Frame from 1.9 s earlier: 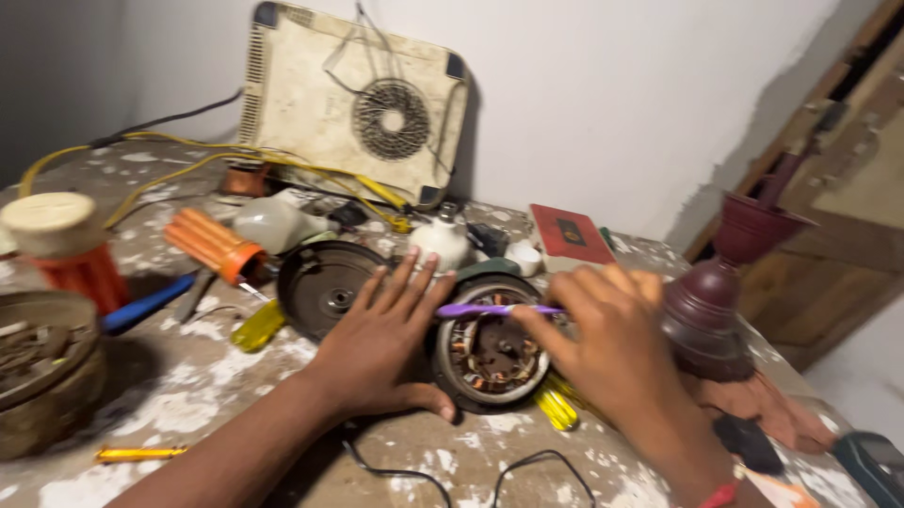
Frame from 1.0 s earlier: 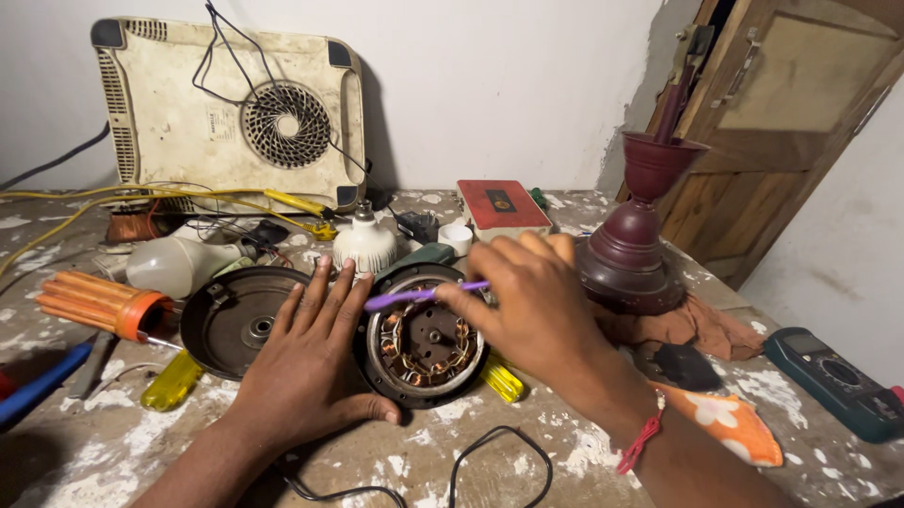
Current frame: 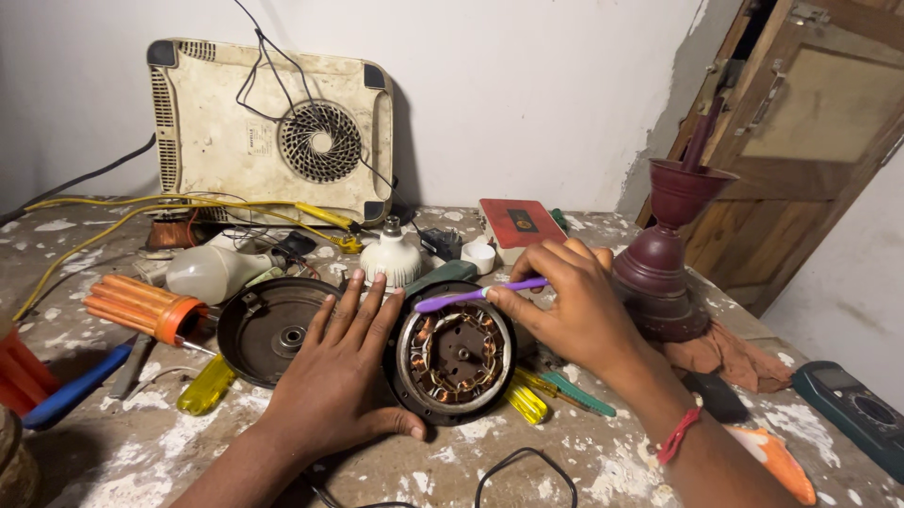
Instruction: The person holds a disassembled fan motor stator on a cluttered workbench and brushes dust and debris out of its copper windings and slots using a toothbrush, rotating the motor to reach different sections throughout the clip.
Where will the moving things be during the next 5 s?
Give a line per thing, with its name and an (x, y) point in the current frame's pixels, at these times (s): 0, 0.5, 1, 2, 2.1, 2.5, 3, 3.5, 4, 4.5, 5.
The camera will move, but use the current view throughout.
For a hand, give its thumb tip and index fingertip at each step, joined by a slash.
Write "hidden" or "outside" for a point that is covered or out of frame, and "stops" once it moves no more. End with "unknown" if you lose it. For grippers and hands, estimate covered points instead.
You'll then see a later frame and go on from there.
purple toothbrush: (483, 294) (478, 292) (494, 287) (532, 300) (543, 302) (512, 302) (484, 304) (462, 327) (463, 333) (490, 319) (511, 317)
fan motor stator with copper windings: (456, 353) (450, 352) (464, 344) (469, 371) (468, 373) (453, 368) (442, 365) (449, 371) (451, 374) (458, 377) (455, 381)
left hand: (428, 442)/(396, 286) (430, 446)/(397, 287) (442, 429)/(410, 283) (440, 441)/(398, 304) (438, 436)/(396, 307) (426, 415)/(390, 306) (389, 362)/(388, 303) (403, 377)/(397, 309) (406, 377)/(402, 310) stops
right hand: (492, 301)/(522, 285) (492, 299)/(514, 275) (505, 293)/(523, 274) (543, 309)/(568, 294) (558, 312)/(582, 297) (524, 312)/(547, 296) (492, 315)/(517, 297) (475, 336)/(497, 313) (473, 345)/(496, 322) (501, 331)/(525, 320) (518, 328)/(544, 316)

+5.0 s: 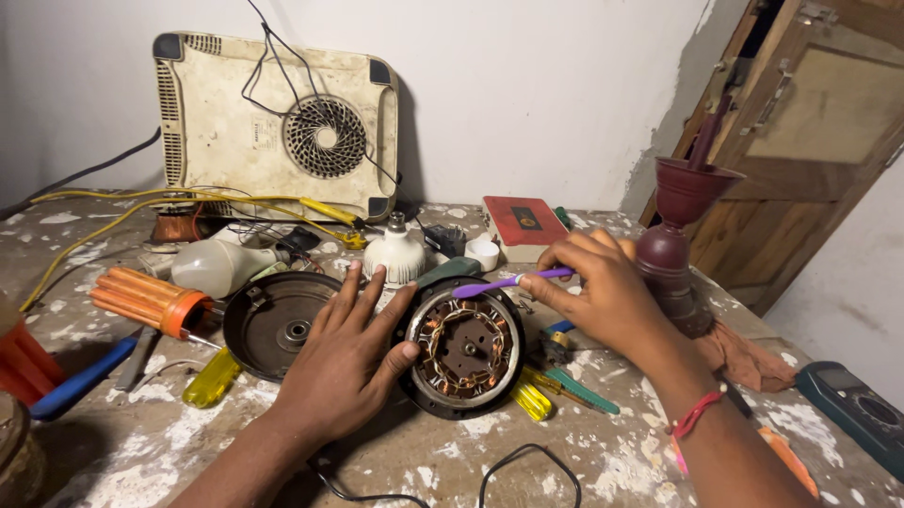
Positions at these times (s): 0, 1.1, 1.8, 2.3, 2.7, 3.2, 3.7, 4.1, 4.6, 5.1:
purple toothbrush: (514, 281) (499, 290) (496, 301) (494, 305) (513, 291) (506, 295) (519, 288) (519, 289) (524, 289) (479, 295)
right hand: (523, 291)/(546, 279) (509, 301)/(527, 293) (507, 308)/(525, 302) (505, 311)/(525, 304) (525, 298)/(544, 292) (516, 304)/(535, 297) (529, 296)/(545, 290) (529, 296)/(543, 289) (537, 296)/(550, 286) (491, 304)/(508, 289)

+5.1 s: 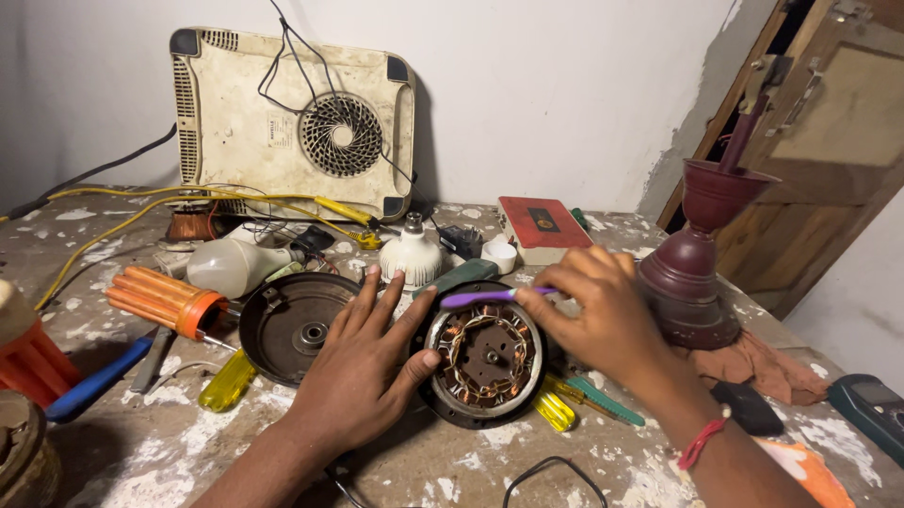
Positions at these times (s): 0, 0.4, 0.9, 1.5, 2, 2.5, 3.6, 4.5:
purple toothbrush: (508, 295) (519, 286) (515, 280) (509, 275) (507, 267) (488, 278) (469, 297) (500, 268)
left hand: (437, 353)/(429, 288) (435, 352)/(428, 286) (445, 375)/(434, 289) (451, 374)/(438, 288) (453, 372)/(442, 282) (455, 372)/(446, 282) (446, 373)/(445, 285) (445, 366)/(442, 282)
right hand: (521, 306)/(540, 291) (528, 286)/(541, 282) (524, 279)/(541, 269) (521, 276)/(546, 256) (517, 262)/(538, 247) (492, 262)/(515, 255) (471, 281)/(493, 268) (503, 257)/(524, 254)

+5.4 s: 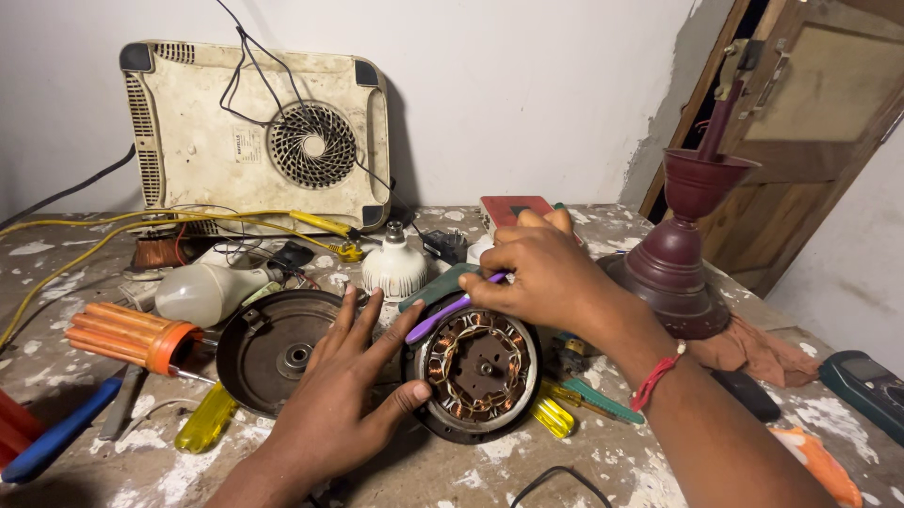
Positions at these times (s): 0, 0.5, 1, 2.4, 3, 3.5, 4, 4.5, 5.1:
purple toothbrush: (463, 301) (526, 271) (474, 293) (471, 308) (467, 304) (474, 297) (485, 289) (514, 275) (498, 287)
left hand: (432, 391)/(424, 298) (419, 368)/(421, 296) stops
right hand: (468, 291)/(495, 286) (531, 260)/(561, 274) (475, 287)/(503, 286) (475, 304)/(501, 297) (470, 299)/(505, 293) (474, 291)/(501, 284) (485, 282)/(513, 293) (510, 266)/(541, 271) (493, 275)/(528, 287)

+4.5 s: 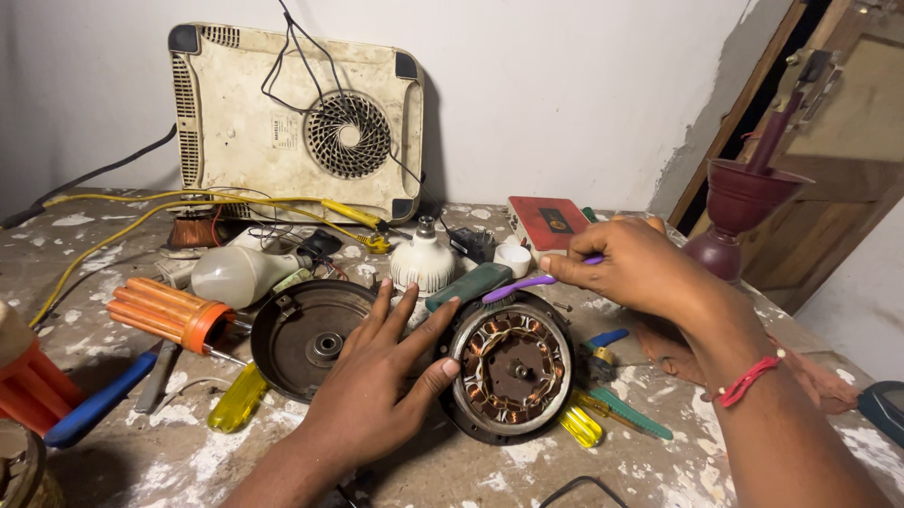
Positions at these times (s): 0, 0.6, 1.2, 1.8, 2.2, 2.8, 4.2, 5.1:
purple toothbrush: (547, 277) (530, 288) (531, 286) (523, 292) (528, 288) (508, 299) (523, 287) (508, 306)
left hand: (453, 365)/(456, 296) (452, 365)/(456, 295) (454, 366)/(457, 295) (453, 364)/(457, 295) (454, 365)/(456, 295) (453, 366)/(456, 295) (447, 358)/(444, 292) (433, 349)/(436, 312)
right hand: (544, 267)/(574, 274) (525, 275)/(559, 289) (526, 275)/(562, 285) (517, 283)/(557, 295) (526, 278)/(559, 291) (508, 295)/(530, 291) (531, 282)/(566, 274) (515, 303)/(548, 290)

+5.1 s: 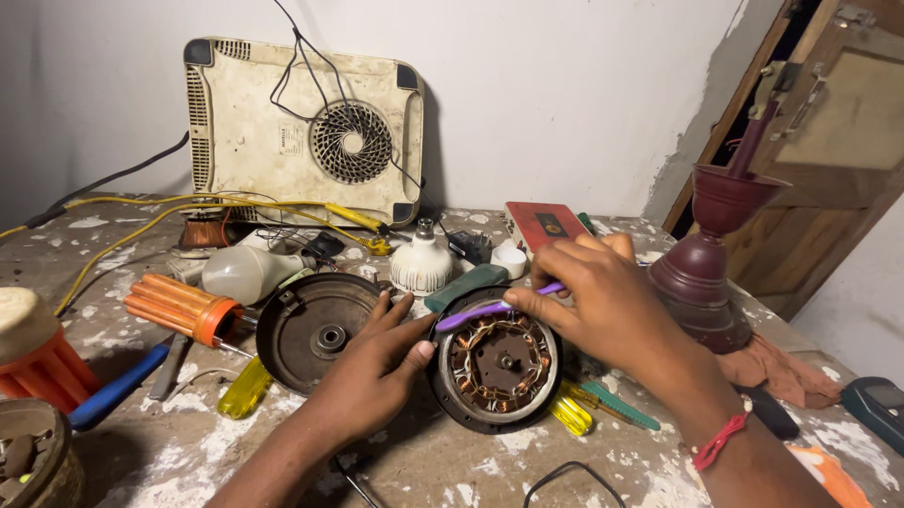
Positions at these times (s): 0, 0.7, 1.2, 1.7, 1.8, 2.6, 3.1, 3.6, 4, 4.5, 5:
purple toothbrush: (503, 305) (521, 291) (522, 291) (532, 288) (532, 287) (518, 280) (497, 273) (508, 277) (505, 282) (475, 300) (514, 278)
fan motor stator with copper windings: (496, 361) (497, 360) (499, 358) (499, 358) (499, 358) (481, 338) (479, 342) (490, 351) (484, 365) (470, 373) (472, 366)
dark round motor cover: (322, 332) (322, 332) (322, 332) (333, 315) (327, 303) (332, 293) stops
left hand: (432, 347)/(434, 312) (415, 363)/(432, 310) (392, 360)/(404, 301) (348, 376)/(310, 280) (338, 358)/(304, 276) (413, 336)/(411, 308) (411, 316)/(416, 304) (418, 321)/(421, 342) (426, 329)/(418, 352) (411, 322)/(397, 350) (412, 307)/(430, 296)
right hand: (509, 301)/(541, 289) (528, 289)/(562, 286) (528, 289)/(556, 286) (531, 283)/(564, 278) (531, 282)/(561, 279) (527, 279)/(529, 286) (508, 267)/(499, 284) (519, 281)/(503, 300) (516, 290)/(496, 314) (486, 305)/(479, 317) (525, 282)/(526, 285)

